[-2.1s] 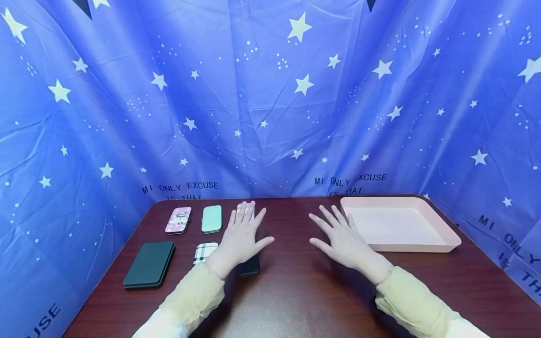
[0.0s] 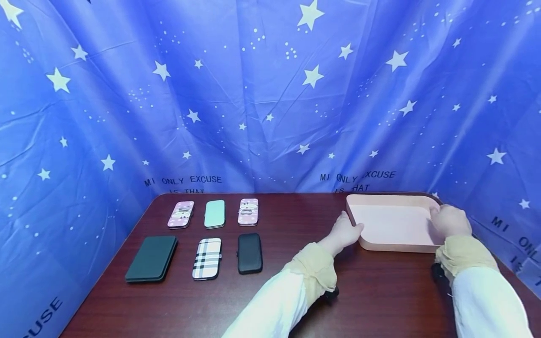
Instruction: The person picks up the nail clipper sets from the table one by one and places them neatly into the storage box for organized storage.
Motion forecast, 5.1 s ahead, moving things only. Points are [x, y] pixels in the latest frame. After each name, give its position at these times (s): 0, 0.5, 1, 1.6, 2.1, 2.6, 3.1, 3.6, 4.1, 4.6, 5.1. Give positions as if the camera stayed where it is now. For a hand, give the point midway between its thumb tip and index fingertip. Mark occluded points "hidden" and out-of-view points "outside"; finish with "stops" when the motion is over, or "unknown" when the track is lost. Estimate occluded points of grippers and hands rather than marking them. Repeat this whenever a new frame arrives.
pink plastic tray: [402, 223] [401, 223] [398, 225] [392, 228] [383, 228] [370, 227] [361, 229] [350, 232] [340, 237] [331, 240] [324, 244]
right hand: [447, 209] [455, 215] [450, 217] [444, 218] [434, 220] unknown

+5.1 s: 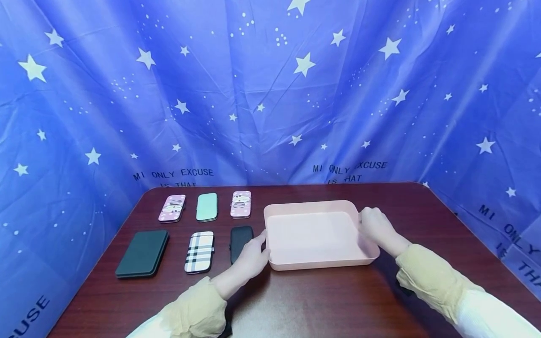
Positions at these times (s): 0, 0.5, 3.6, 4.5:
pink plastic tray: [317, 236] [312, 239] [308, 243] [305, 244]
black nail clipper case: [241, 244] [241, 244] [238, 247] [234, 235]
left hand: [275, 240] [268, 244] [250, 239] [241, 225]
right hand: [373, 225] [369, 228] [356, 217] [356, 217]

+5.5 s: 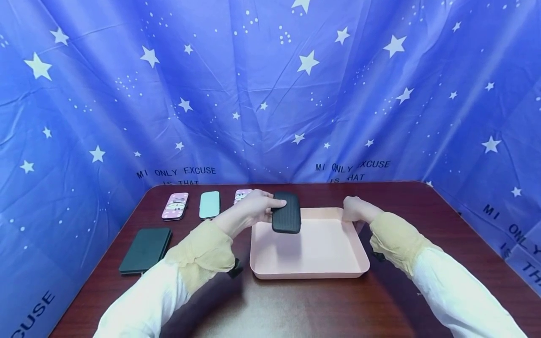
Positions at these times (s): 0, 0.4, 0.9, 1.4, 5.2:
black nail clipper case: [286, 212] [304, 209] [320, 216] [328, 228] [338, 243]
left hand: [293, 203] [310, 201] [323, 205] [331, 218] unknown

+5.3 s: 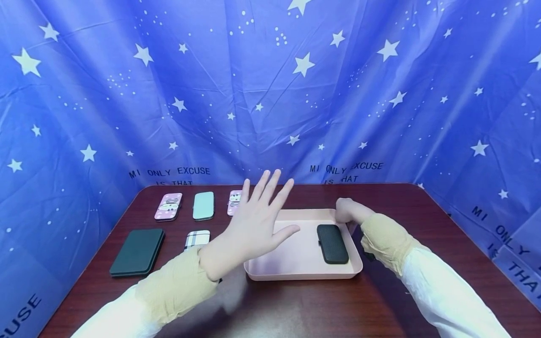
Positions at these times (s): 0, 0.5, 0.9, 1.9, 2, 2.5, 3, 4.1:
left hand: [303, 204] [276, 222] unknown

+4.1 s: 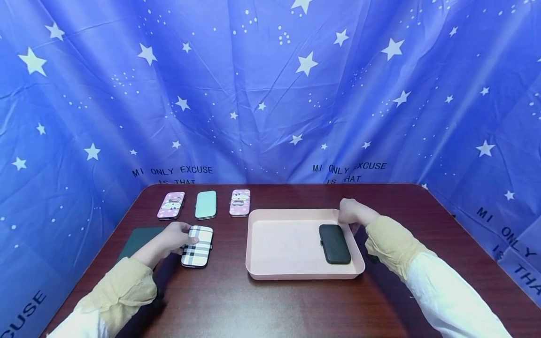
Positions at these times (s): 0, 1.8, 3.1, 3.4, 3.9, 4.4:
plaid nail clipper case: [198, 246] [219, 226] [258, 209] [267, 208] [285, 212] [298, 218]
left hand: [201, 237] [223, 216] [263, 199] [274, 199] [290, 203] [302, 210]

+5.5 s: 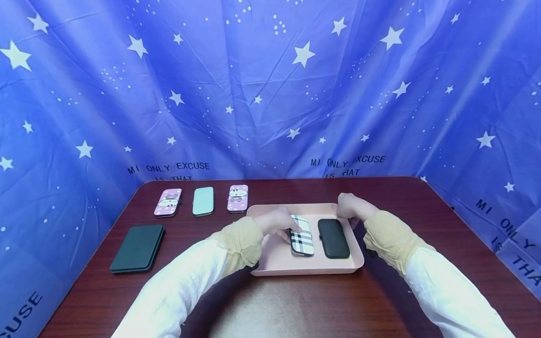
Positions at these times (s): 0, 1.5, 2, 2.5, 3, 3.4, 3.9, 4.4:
left hand: [307, 232] [299, 229] [299, 232] [300, 229] [304, 210] [301, 197] [283, 188] [255, 188]

